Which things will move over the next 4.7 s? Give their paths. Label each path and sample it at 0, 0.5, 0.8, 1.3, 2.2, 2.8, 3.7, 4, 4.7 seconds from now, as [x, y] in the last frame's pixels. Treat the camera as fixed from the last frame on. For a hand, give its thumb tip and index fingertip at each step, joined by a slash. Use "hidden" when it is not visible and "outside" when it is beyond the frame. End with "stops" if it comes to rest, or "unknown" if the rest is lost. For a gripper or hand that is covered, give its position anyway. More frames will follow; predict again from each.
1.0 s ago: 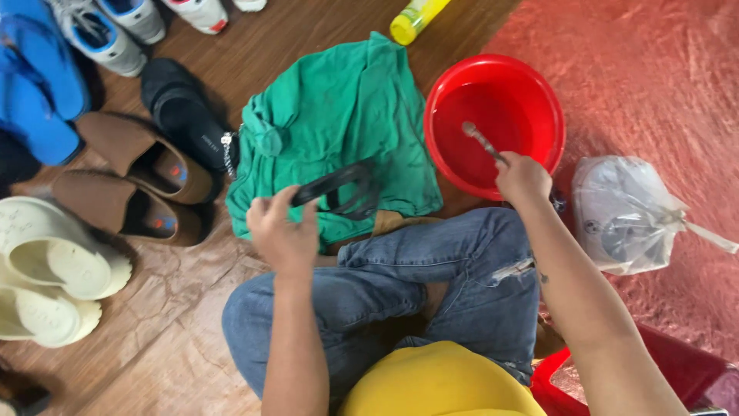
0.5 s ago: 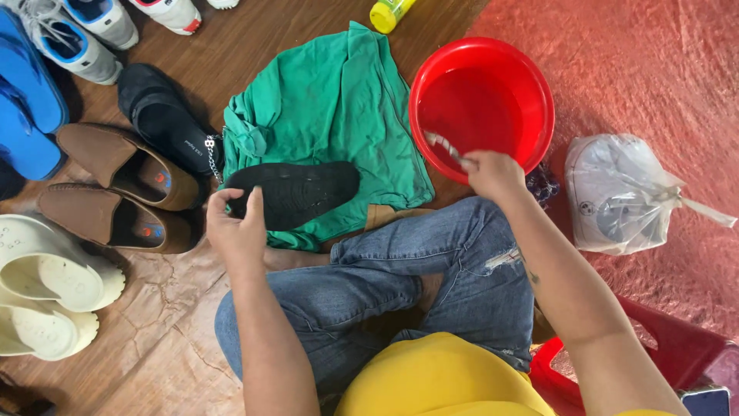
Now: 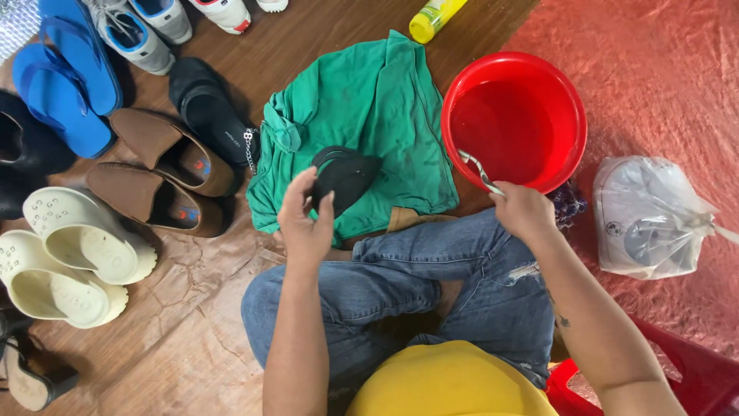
black two-strap slide sandal: [339, 181] [335, 181] [345, 202] [347, 200] [335, 195] [334, 199] [349, 188] [342, 183] [337, 194]
gray and white toothbrush: [482, 173] [466, 171] [372, 256] [376, 245] [383, 180] [370, 197] [482, 162] [485, 163] [480, 150]
left hand: [326, 194]/[310, 174] [333, 217]/[326, 195] [348, 248]/[344, 223] [347, 252]/[343, 233] [316, 240]/[315, 218] [346, 241]/[322, 226] [353, 199]/[335, 225] [322, 185]/[316, 199] [326, 181]/[328, 189]
right hand: [495, 193]/[495, 181] [477, 204]/[476, 190] [406, 262]/[400, 248] [405, 255]/[400, 247] [393, 206]/[392, 208] [388, 216]/[388, 213] [496, 178]/[494, 168] [498, 181]/[495, 174] [484, 188]/[483, 175]

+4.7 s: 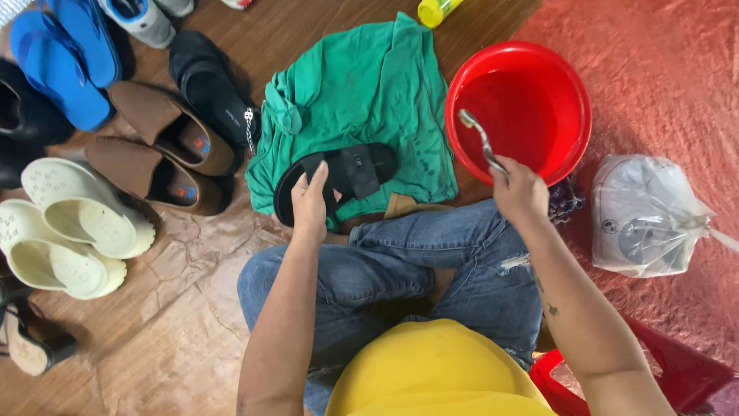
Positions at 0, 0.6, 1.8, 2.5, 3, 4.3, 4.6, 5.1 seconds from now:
black two-strap slide sandal: [337, 179] [339, 173] [338, 172] [341, 168] [361, 156] [364, 164] stops
gray and white toothbrush: [483, 141] [392, 184] [395, 163] [412, 166] [485, 124] [410, 170] [379, 169] [384, 173]
left hand: [327, 165]/[328, 174] [308, 156]/[316, 175] [334, 155]/[291, 168] [347, 166]/[304, 162] [346, 156]/[358, 141] [360, 190]/[355, 173] [351, 196]/[339, 187] [351, 191]/[341, 183]
right hand: [485, 179]/[484, 167] [412, 198]/[407, 195] [416, 183]/[404, 174] [428, 185]/[422, 180] [479, 155]/[480, 145] [441, 192]/[434, 176] [403, 202]/[386, 181] [405, 207]/[390, 186]

